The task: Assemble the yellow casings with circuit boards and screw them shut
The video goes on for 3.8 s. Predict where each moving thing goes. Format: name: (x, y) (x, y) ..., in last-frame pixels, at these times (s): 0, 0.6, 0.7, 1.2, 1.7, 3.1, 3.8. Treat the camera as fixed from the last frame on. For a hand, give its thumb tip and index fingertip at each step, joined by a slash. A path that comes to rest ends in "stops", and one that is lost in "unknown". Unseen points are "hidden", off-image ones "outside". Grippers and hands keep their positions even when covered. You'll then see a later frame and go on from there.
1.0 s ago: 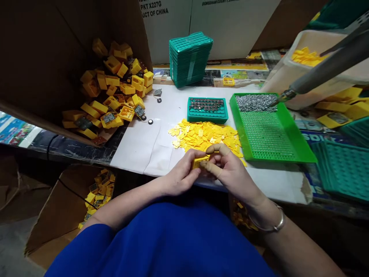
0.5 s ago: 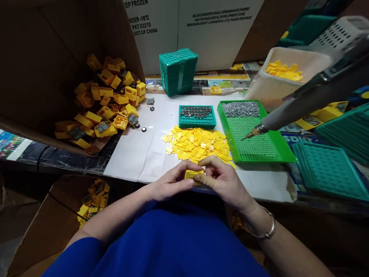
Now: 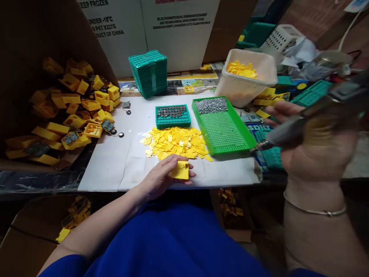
yellow plastic casing: (180, 170) (187, 169) (187, 169) (186, 169) (186, 169) (180, 182) (182, 176)
grey electric screwdriver: (314, 115) (326, 95) (325, 95) (323, 97) (298, 112) (242, 145) (245, 144)
left hand: (182, 159)/(186, 161) (198, 168)/(194, 165) (198, 167)/(193, 164) (198, 168)/(193, 165) (196, 166)/(193, 163) (188, 171)/(190, 175) (186, 165)/(191, 168)
right hand: (318, 115)/(301, 101) (264, 107)/(269, 116) (263, 106)/(271, 116) (269, 107)/(275, 116) (297, 103)/(283, 112) unknown

